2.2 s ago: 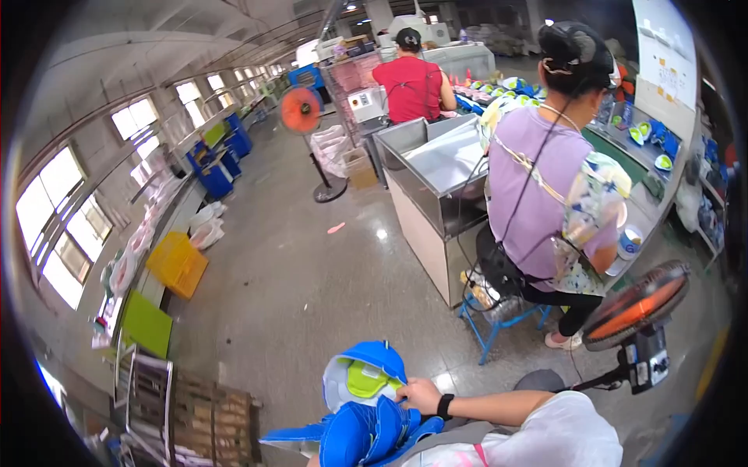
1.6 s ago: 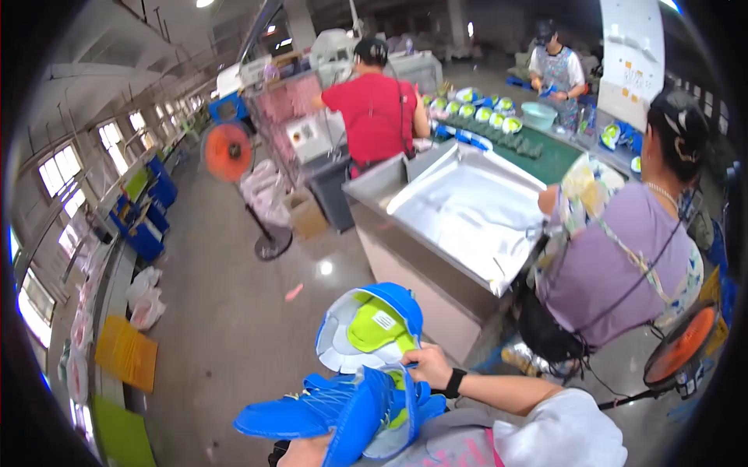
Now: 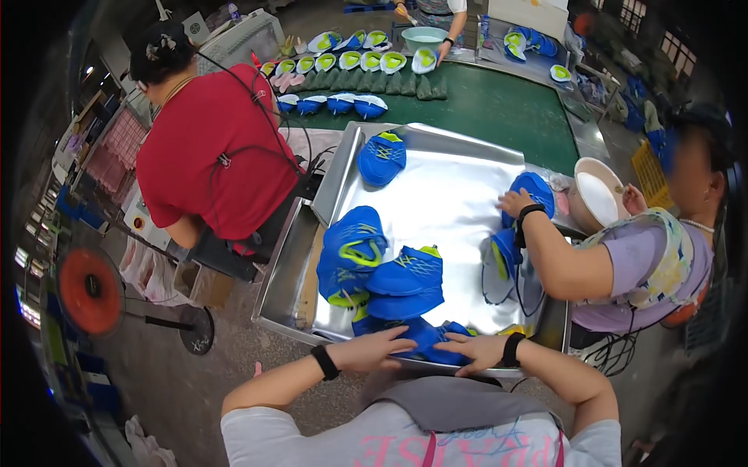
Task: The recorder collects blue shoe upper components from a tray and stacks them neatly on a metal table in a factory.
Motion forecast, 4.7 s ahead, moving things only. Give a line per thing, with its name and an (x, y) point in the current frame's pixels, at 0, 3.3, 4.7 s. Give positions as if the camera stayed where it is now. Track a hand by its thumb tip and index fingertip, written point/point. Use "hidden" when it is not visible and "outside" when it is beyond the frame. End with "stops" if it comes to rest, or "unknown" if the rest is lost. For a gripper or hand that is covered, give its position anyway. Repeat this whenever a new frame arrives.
bunch of blue shoe uppers: (392, 286) (431, 199) (431, 199)
pink string: hidden (496, 455) (613, 452)
left hand: (399, 372)/(409, 343) (353, 305)/(354, 300) (613, 430)/(604, 433)
right hand: (453, 370)/(439, 342) outside outside

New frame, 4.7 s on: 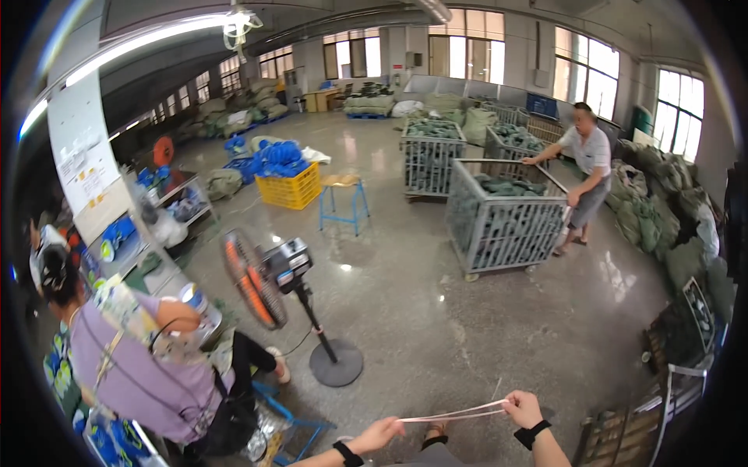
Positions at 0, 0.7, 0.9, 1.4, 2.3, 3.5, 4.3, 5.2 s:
pink string: (456, 414) (414, 307) (415, 279) (444, 236) (408, 177) (342, 153) (295, 171) (261, 172)
strung bundle of blue shoe uppers: hidden hidden hidden hidden hidden (304, 117) (281, 119) (258, 136)
left hand: (402, 425)/(403, 434) (397, 286)/(398, 297) (405, 255)/(412, 259) (438, 223)/(437, 224) (411, 178)/(410, 177) (342, 151)/(342, 154) (316, 165)/(319, 168) (261, 170)/(264, 173)
right hand: (503, 405)/(506, 406) (440, 309)/(431, 297) (425, 299)/(412, 297) (453, 247)/(453, 254) (407, 177)/(414, 179) (352, 148)/(351, 151) (282, 152)/(281, 153) (274, 156)/(273, 152)

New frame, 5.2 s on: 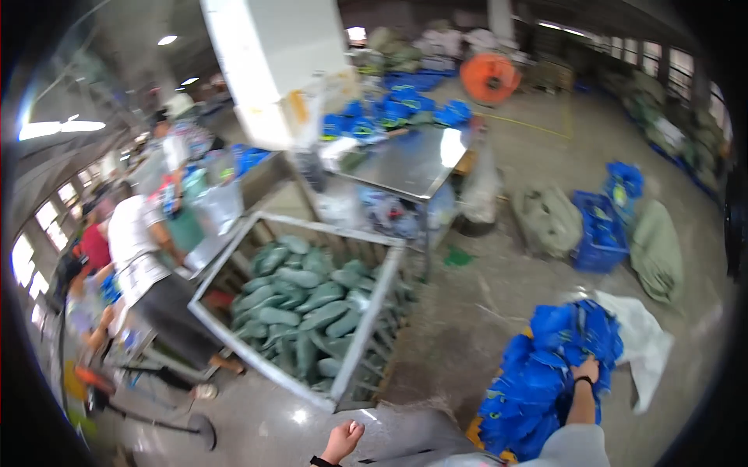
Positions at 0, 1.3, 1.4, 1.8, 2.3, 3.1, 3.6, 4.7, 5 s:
pink string: (352, 427) (484, 190) (474, 180) (426, 180) hidden hidden hidden hidden hidden
strung bundle of blue shoe uppers: (575, 339) (526, 94) (521, 83) (432, 108) (416, 141) (414, 149) (414, 149) (408, 159) (407, 161)
clear plastic bag: (479, 193) (479, 193) (479, 193) (479, 193) (479, 193) (491, 193) (494, 177) hidden hidden
left hand: (364, 428)/(354, 435) (488, 189)/(486, 197) (477, 181)/(478, 187) (431, 179)/(428, 179) (435, 169)/(422, 175) (478, 179)/(480, 181) (493, 167)/(490, 165) (431, 184)/(425, 188) (398, 134)/(393, 134)

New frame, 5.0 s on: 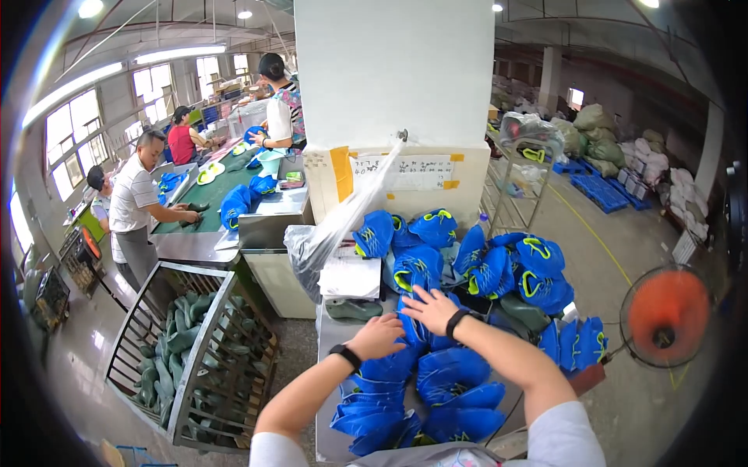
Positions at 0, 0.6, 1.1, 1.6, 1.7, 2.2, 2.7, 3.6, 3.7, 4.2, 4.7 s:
strung bundle of blue shoe uppers: (397, 379) (399, 387) (392, 394) (392, 393) (392, 397) (386, 395) (385, 397) (376, 385) (372, 381) (371, 386) (384, 356)
stack of blue shoe uppers: hidden hidden hidden hidden hidden hidden hidden (466, 376) (465, 374) (460, 381) (474, 329)
pink string: hidden hidden hidden (427, 347) (430, 345) (449, 329) (415, 355) (342, 308) (353, 295) (374, 304) (393, 312)
left hand: (404, 347)/(404, 337) (443, 344)/(448, 338) (421, 366)/(417, 350) (417, 357)/(417, 349) (419, 351)/(417, 349) (426, 350)/(422, 350) (419, 343)/(423, 344) (370, 297)/(372, 310) (358, 294)/(365, 308) (381, 305)/(381, 303) (389, 338)/(388, 331)
right hand: (423, 317)/(407, 309) (453, 344)/(457, 342) (448, 360)/(456, 349) (447, 339)/(445, 341) (446, 340)/(448, 342) (480, 313)/(474, 321) (438, 333)/(435, 329) (517, 259)/(512, 262) (515, 254)/(510, 256) (422, 314)/(421, 294) (404, 285)/(404, 300)

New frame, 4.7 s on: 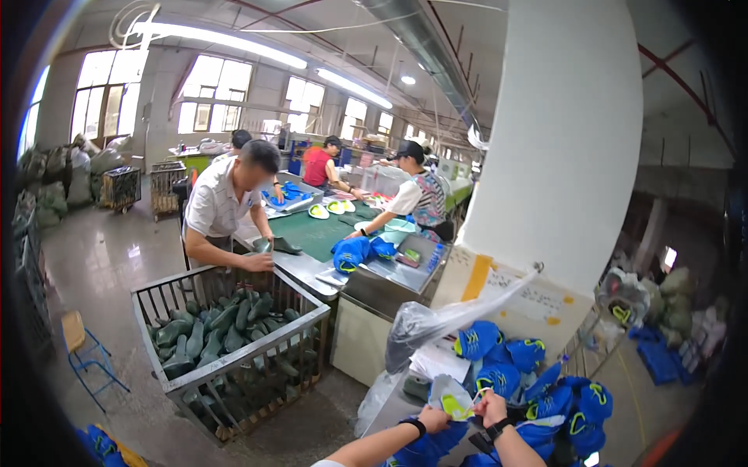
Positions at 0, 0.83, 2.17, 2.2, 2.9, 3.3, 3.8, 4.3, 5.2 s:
stack of blue shoe uppers: (520, 446) outside outside outside outside outside (524, 457) (431, 396) (257, 277)
pink string: (470, 407) (403, 422) hidden hidden hidden hidden (422, 407) stops
left hand: (446, 428)/(448, 422) (401, 407)/(403, 406) outside outside (528, 445)/(520, 429) outside/(499, 452) (541, 441)/(549, 431) (404, 439)/(434, 442) (229, 283)/(233, 270)
right hand: (489, 389)/(483, 401) outside outside outside outside outside outside outside (266, 333)/(288, 321)

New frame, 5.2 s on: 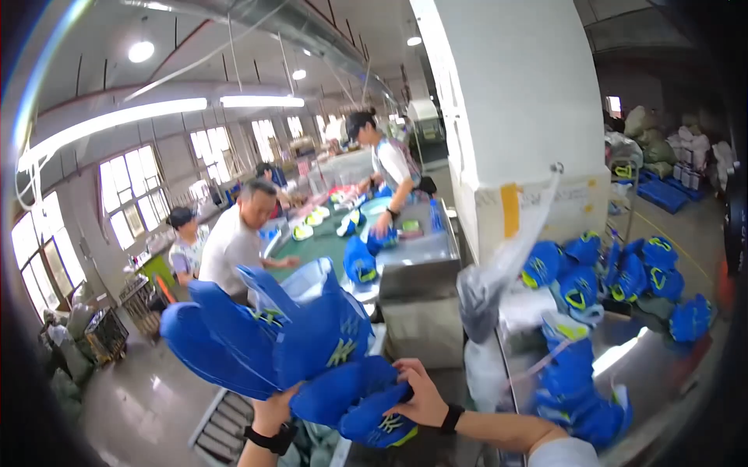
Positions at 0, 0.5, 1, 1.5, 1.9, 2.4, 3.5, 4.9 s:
strung bundle of blue shoe uppers: (573, 385) (573, 385) (573, 385) (573, 385) (573, 385) (573, 392) (505, 427) (127, 455)
stack of blue shoe uppers: (306, 350) (382, 239) (420, 240) (428, 257) (415, 247) (415, 247) (415, 247) hidden
pink string: (540, 362) (540, 362) (540, 362) (540, 362) (540, 362) (542, 361) (418, 449) (126, 433)
left hand: (299, 388)/(292, 371) (379, 226)/(373, 211) (406, 224)/(404, 213) (427, 210)/(425, 203) (576, 280)/(587, 272) (550, 369)/(555, 361) (379, 422)/(391, 429) unknown
right hand: (384, 409)/(398, 380) (409, 264)/(424, 249) (428, 253)/(436, 243) (426, 228)/(428, 216) (608, 323)/(618, 342) (631, 403)/(637, 402) (618, 364)/(621, 374) (130, 427)/(133, 428)

